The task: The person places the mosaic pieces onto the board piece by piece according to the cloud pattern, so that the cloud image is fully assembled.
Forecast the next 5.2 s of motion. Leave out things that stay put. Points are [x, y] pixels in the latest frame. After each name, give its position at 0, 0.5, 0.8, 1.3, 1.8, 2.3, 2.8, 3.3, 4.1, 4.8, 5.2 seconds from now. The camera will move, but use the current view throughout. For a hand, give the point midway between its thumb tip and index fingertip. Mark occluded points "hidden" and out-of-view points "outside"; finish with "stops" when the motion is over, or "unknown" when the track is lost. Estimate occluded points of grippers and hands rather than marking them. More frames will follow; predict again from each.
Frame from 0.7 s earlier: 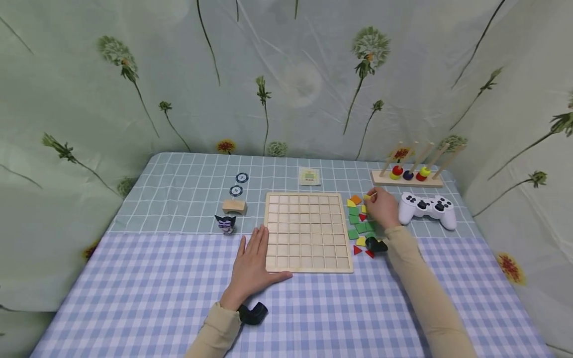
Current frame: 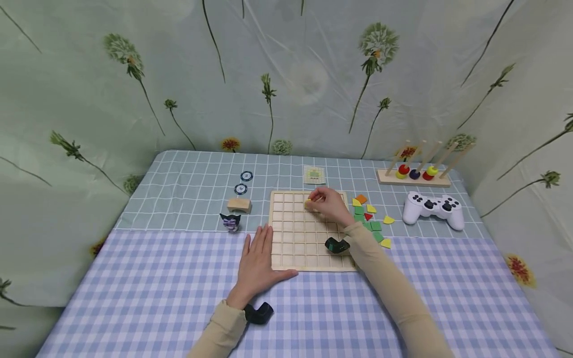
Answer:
yellow quarter-circle tile: [309, 201] [298, 206] stops
orange square tile: [362, 199] [362, 199] [362, 199] [363, 199] [364, 200] [366, 200] [360, 199] [318, 203] [308, 207] stops
right hand: [307, 202] [295, 205] [297, 206] [325, 198] [358, 197] [362, 200] [356, 200] [316, 204] [307, 205] [339, 198] [355, 201]

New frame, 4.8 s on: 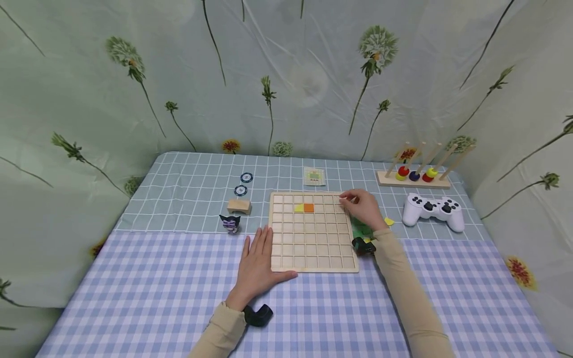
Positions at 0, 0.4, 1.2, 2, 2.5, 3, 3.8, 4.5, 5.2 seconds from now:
yellow quarter-circle tile: [355, 203] [355, 203] [337, 203] [317, 208] stops
yellow quarter-circle tile: [371, 211] [371, 211] [371, 211] [371, 211] [371, 211] [370, 210] [369, 210] [323, 204] [287, 216]
right hand: [338, 200] [355, 203] [336, 206] [318, 208] [320, 209] [361, 205] [367, 209] [320, 204] [285, 215]

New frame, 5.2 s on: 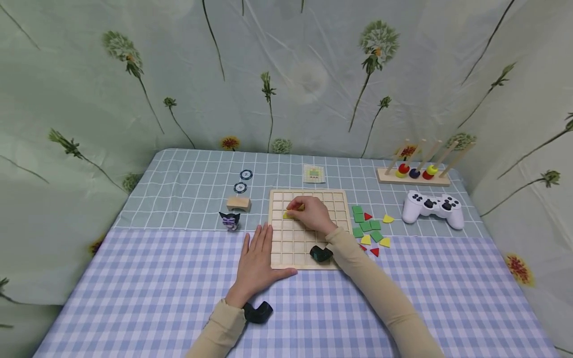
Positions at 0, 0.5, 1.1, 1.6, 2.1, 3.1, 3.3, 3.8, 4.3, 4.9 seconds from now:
green square tile: [357, 210] [357, 210] [357, 210] [357, 210] [359, 209] [311, 213] [301, 214] stops
right hand: [285, 212] [288, 217] [343, 207] [357, 211] [358, 210] [311, 213] [300, 214] [297, 212] [309, 213] [356, 219]

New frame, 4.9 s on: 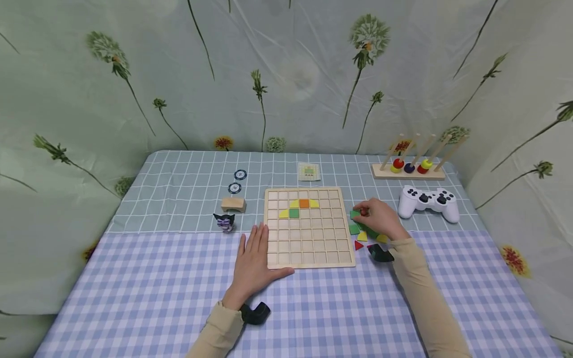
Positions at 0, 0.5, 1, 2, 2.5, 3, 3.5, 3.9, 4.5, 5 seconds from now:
green square tile: [355, 214] [355, 217] [325, 210] [304, 213] stops
green square tile: [354, 230] [354, 230] [354, 230] [354, 230] [354, 230] [354, 228] [354, 230] [342, 213] [315, 212] [316, 213]
right hand: [352, 216] [355, 218] [326, 212] [304, 213] [339, 211] [353, 230] [355, 231] [340, 214] [315, 211] [316, 212]

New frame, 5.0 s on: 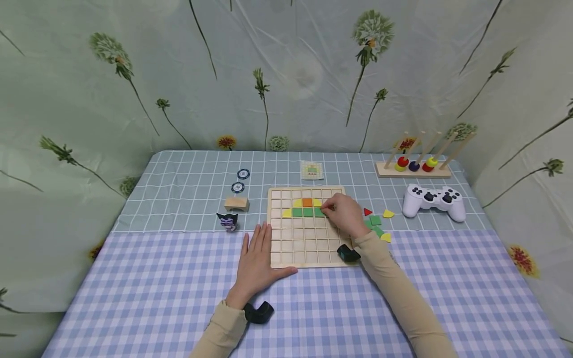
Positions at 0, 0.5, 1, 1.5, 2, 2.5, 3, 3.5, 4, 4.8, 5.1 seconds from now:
yellow quarter-circle tile: [388, 214] [388, 214] [388, 213] [383, 209] [379, 205] [363, 202] [333, 209] [328, 211] stops
right hand: [319, 212] [362, 211] [389, 217] [381, 212] [378, 205] [363, 204] [332, 211] [326, 210] [338, 213] [369, 240] [363, 239]

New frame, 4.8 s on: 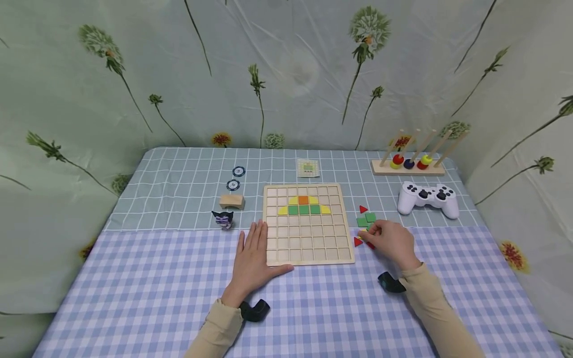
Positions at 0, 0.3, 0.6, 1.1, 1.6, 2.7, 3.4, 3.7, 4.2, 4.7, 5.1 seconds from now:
yellow quarter-circle tile: hidden [360, 231] [356, 229] [349, 222] [297, 221] [282, 219] stops
green square tile: [362, 222] [362, 222] [362, 222] [362, 222] [362, 222] [362, 222] [362, 222] [362, 222] [361, 220] [363, 220] [338, 217]
right hand: [364, 237] [359, 237] [356, 234] [346, 224] [296, 224] [280, 222] [335, 214] [354, 222] [357, 223] [358, 222] [335, 222]

